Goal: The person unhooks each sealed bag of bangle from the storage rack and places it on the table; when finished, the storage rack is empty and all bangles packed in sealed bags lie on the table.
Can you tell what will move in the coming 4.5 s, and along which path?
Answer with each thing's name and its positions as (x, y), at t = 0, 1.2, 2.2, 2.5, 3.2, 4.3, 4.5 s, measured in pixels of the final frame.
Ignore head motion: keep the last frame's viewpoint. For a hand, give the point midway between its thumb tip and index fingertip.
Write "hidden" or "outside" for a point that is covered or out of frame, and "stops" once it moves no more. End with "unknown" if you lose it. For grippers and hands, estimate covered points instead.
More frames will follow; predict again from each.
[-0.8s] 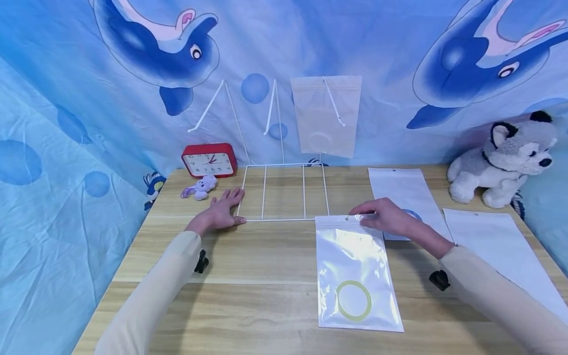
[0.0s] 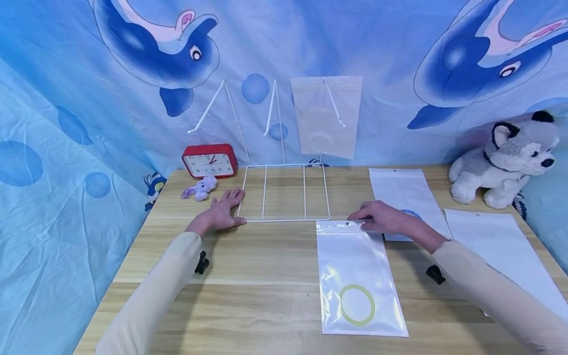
right hand: (352, 225) (351, 226) (357, 166) (367, 120) (357, 81) (339, 73) (336, 74)

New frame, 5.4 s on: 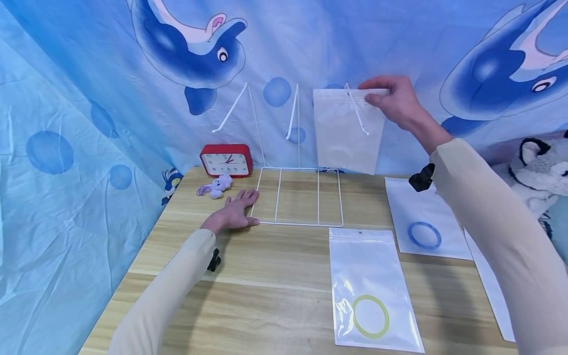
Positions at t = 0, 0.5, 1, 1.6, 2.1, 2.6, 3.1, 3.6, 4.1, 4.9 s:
sealed bag with pale translucent bangle: (349, 131) (353, 145) (356, 155) (361, 172) (366, 180) (350, 204) (316, 225) (287, 268) (291, 271) (292, 281)
right hand: (359, 87) (365, 101) (373, 114) (380, 127) (388, 133) (368, 164) (331, 191) (300, 224) (300, 216) (304, 227)

